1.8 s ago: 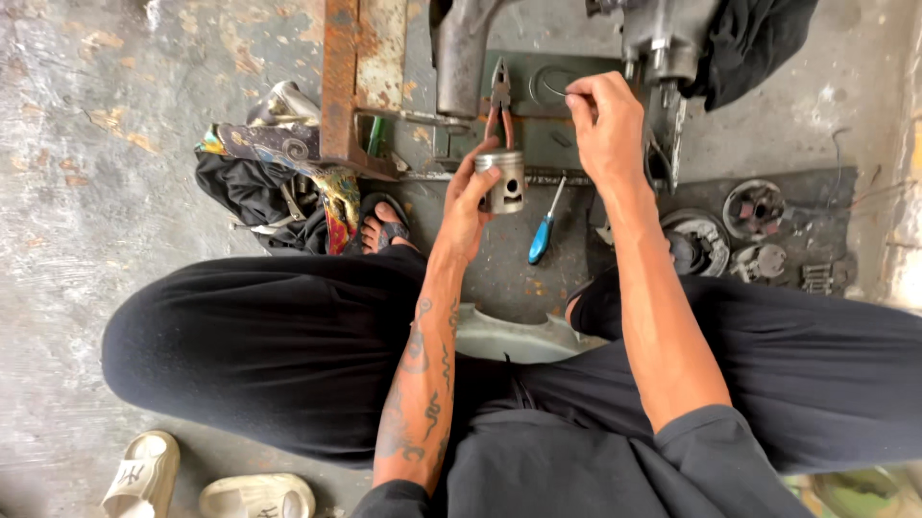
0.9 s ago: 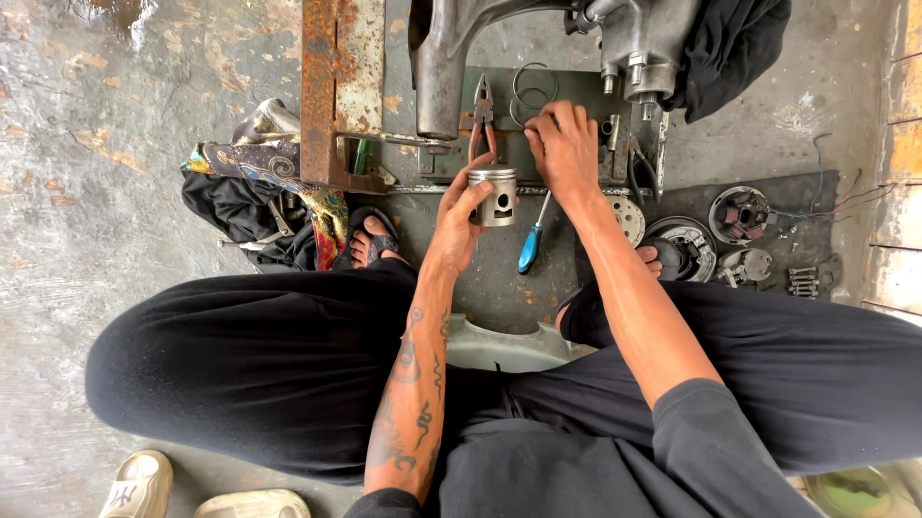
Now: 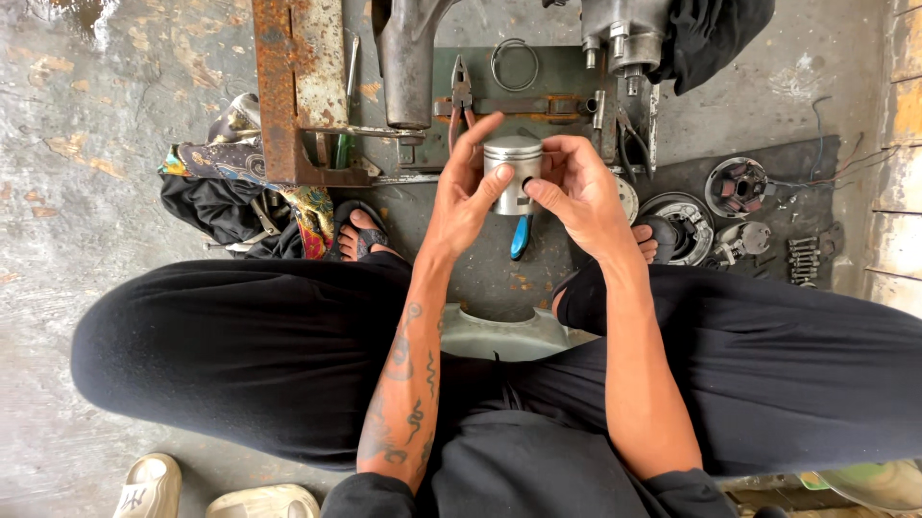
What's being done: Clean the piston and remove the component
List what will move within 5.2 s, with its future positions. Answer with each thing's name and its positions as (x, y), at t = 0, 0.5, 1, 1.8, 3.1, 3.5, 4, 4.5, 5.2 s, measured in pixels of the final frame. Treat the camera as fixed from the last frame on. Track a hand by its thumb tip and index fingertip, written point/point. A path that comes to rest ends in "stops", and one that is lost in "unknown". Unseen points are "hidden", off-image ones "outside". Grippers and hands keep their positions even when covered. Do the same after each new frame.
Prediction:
silver piston: (513, 174) (508, 184) (518, 185) (502, 194) (521, 195) (521, 197) (526, 196) (528, 190) (522, 196)
small dark folded sandpaper: (527, 132) (527, 132) (527, 132) (529, 139) (546, 190) (546, 190) (549, 187) (559, 181) (567, 183)
left hand: (511, 169)/(502, 122) (502, 159)/(503, 144) (512, 152)/(508, 147) (492, 180)/(496, 144) (541, 197)/(535, 143) (548, 207)/(534, 143) (550, 208)/(537, 139) (549, 200)/(528, 141) (518, 189)/(520, 146)
right hand: (523, 185)/(539, 138) (588, 171)/(586, 170) (593, 139)/(590, 116) (533, 148)/(539, 143) (553, 188)/(545, 185) (554, 188)/(545, 186) (555, 187)/(547, 182) (564, 184)/(557, 179) (577, 185)/(574, 176)

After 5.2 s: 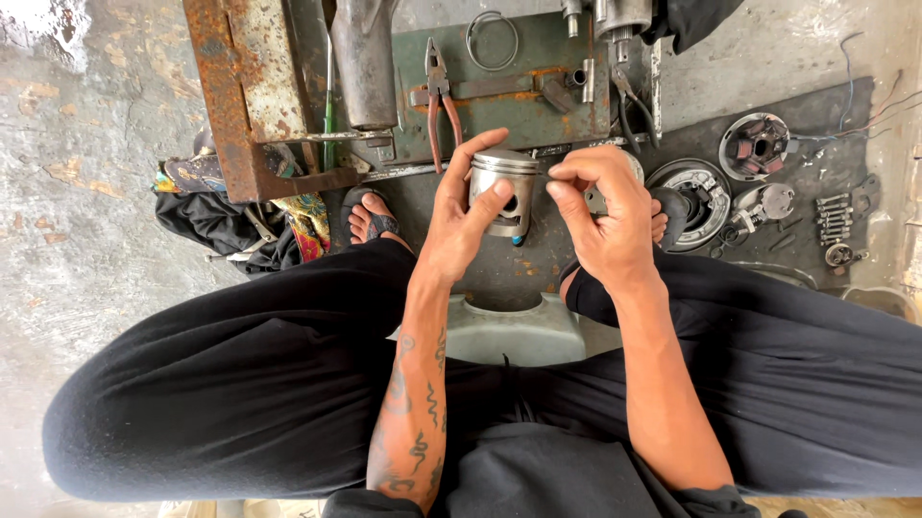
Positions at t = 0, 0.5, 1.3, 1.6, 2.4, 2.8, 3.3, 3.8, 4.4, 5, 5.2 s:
silver piston: (503, 190) (499, 186) (502, 184) (506, 186) (444, 188) (456, 181) (551, 134) (551, 119) (546, 196) (529, 193) (528, 191)
black cleaning rag: (691, 20) (691, 20) (691, 20) (691, 20) (691, 20) (691, 20) outside outside (719, 289) (603, 254) (596, 254)
small dark folded sandpaper: (546, 174) (534, 175) (535, 174) (534, 174) (517, 116) stops
left hand: (496, 183)/(497, 134) (520, 194)/(492, 124) (516, 201)/(492, 123) (523, 203)/(508, 132) (444, 180)/(421, 149) (446, 177)/(437, 152) (552, 127)/(538, 90) (550, 110)/(536, 69) (536, 193)/(536, 139) (537, 193)/(527, 142) (532, 190)/(528, 143)
right hand: (557, 175)/(553, 165) (544, 174)/(535, 172) (539, 178)/(535, 172) (540, 179)/(536, 172) (533, 125)/(533, 120) (556, 165)/(552, 169) (692, 46)/(693, 38) outside (860, 211)/(751, 180) (608, 167)/(581, 165) (601, 175)/(591, 173)

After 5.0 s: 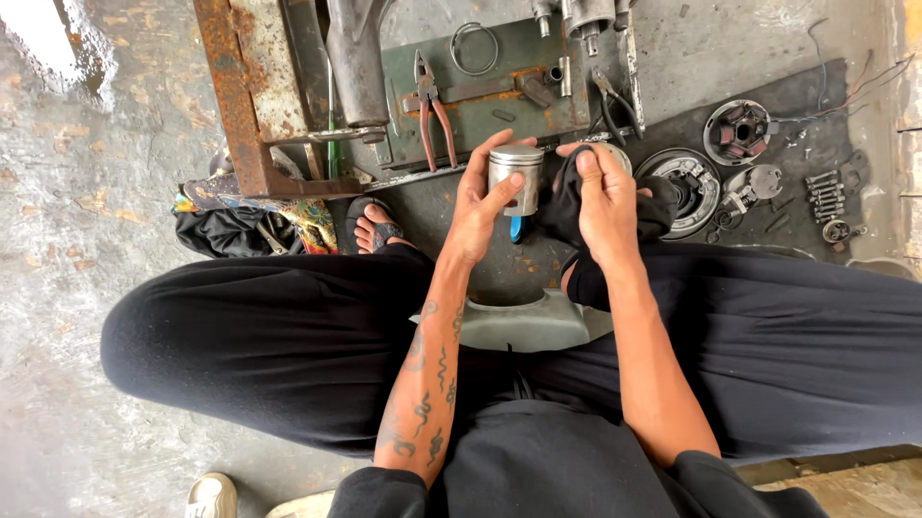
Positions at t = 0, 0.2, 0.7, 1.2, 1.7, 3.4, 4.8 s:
silver piston: (516, 178) (515, 177) (522, 178) (518, 175) (521, 172) (525, 161) (459, 180)
black cleaning rag: (576, 209) (573, 216) (574, 211) (567, 204) (571, 198) outside outside
left hand: (522, 176)/(511, 133) (517, 174)/(512, 135) (540, 183)/(517, 134) (541, 181)/(510, 132) (535, 176)/(510, 128) (540, 163)/(518, 118) (454, 178)/(438, 144)
right hand: (585, 146)/(561, 149) (581, 158)/(573, 157) (569, 166)/(560, 162) (556, 167)/(558, 158) (561, 167)/(558, 159) outside (506, 119)/(511, 113)

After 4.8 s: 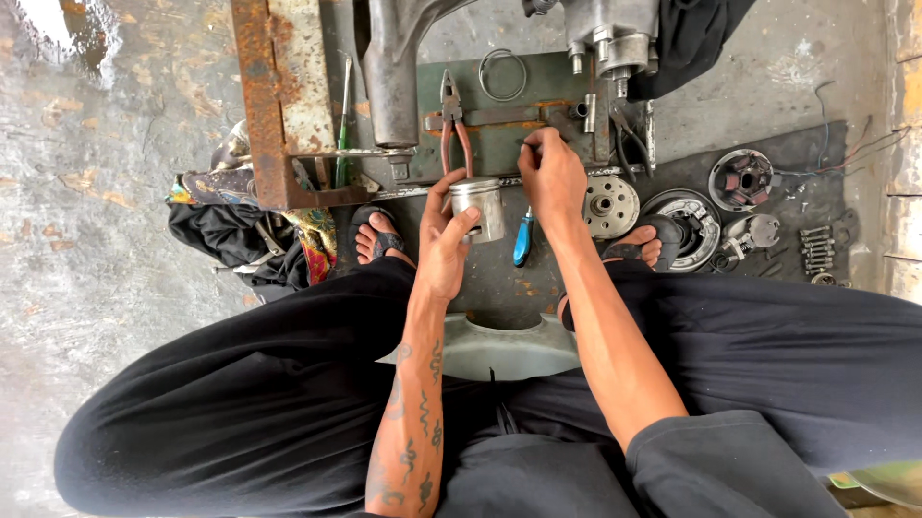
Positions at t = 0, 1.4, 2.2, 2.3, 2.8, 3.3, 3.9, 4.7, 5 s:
wide gray sandpaper scrap: (563, 124) (552, 168) (517, 195) (516, 195) (512, 196) (545, 176) (605, 145) hidden hidden
narrow gray sandpaper strip: hidden (549, 135) (549, 135) (549, 135) (549, 135) (549, 135) (549, 135) (563, 147) (556, 162)
left hand: (475, 209)/(460, 172) (482, 208)/(469, 170) (489, 205)/(473, 161) (490, 205)/(474, 162) (497, 209)/(478, 164) (471, 201)/(458, 163) (478, 200)/(464, 175) stops
right hand: (525, 150)/(531, 145) (558, 181)/(559, 173) (520, 190)/(521, 186) (520, 190)/(519, 188) (515, 190)/(515, 188) (542, 183)/(547, 177) (590, 149)/(600, 130) (568, 157)/(573, 151) (567, 171)/(569, 159)

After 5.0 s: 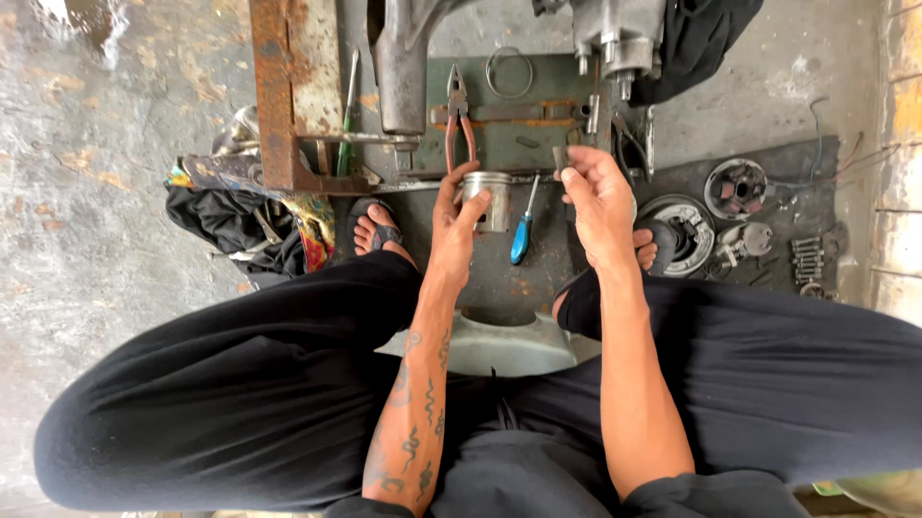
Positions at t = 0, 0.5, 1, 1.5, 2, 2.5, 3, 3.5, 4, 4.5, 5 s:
silver piston: (487, 201) (488, 206) (491, 211) (494, 213) (493, 217) (501, 213) (492, 211) (521, 205) (509, 200) stops
narrow gray sandpaper strip: (559, 158) (521, 188) (517, 192) (517, 193) (512, 193) (554, 174) (560, 181) (565, 191) (544, 179) (539, 184) (532, 188)
left hand: (480, 196)/(469, 171) (492, 198)/(478, 168) (493, 196)/(485, 172) (499, 201)/(491, 182) (504, 204)/(492, 187) (505, 204)/(497, 177) (498, 207)/(480, 184) (513, 196)/(511, 170) (504, 182)/(504, 154) (504, 189)/(498, 156) (501, 186)/(493, 157)
right hand: (568, 169)/(571, 157) (523, 197)/(522, 190) (518, 196)/(519, 188) (522, 193)/(518, 190) (520, 191)/(516, 187) (560, 178)/(560, 174) (564, 181)/(558, 165) (565, 189)/(571, 171) (550, 185)/(553, 173) (543, 187)/(543, 180) (533, 189)/(533, 184)

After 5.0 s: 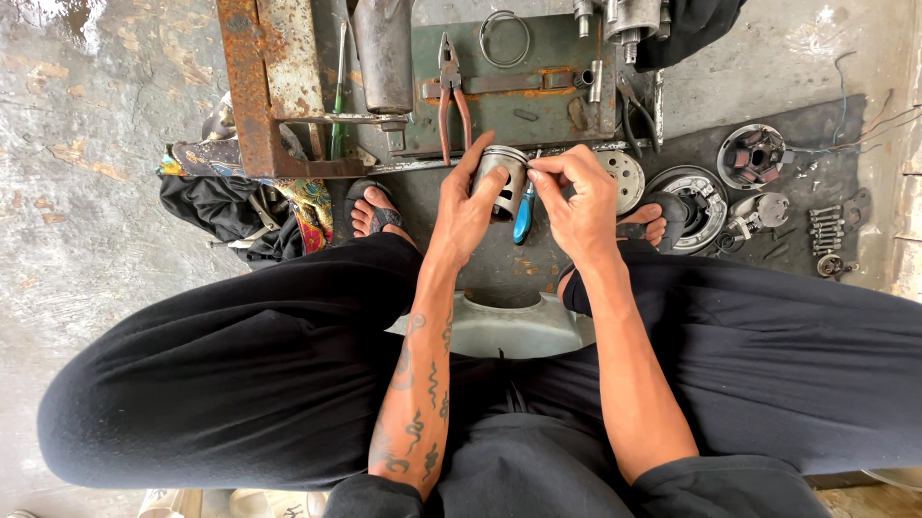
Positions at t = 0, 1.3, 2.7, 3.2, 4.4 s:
left hand: (497, 164)/(489, 133) (527, 194)/(496, 126) (527, 211)/(495, 127) (522, 215)/(507, 139) (518, 206)/(499, 131)
right hand: (532, 167)/(531, 161) (547, 155)/(549, 150) (541, 162)/(542, 157) (535, 164)/(532, 160) (549, 155)/(546, 153)

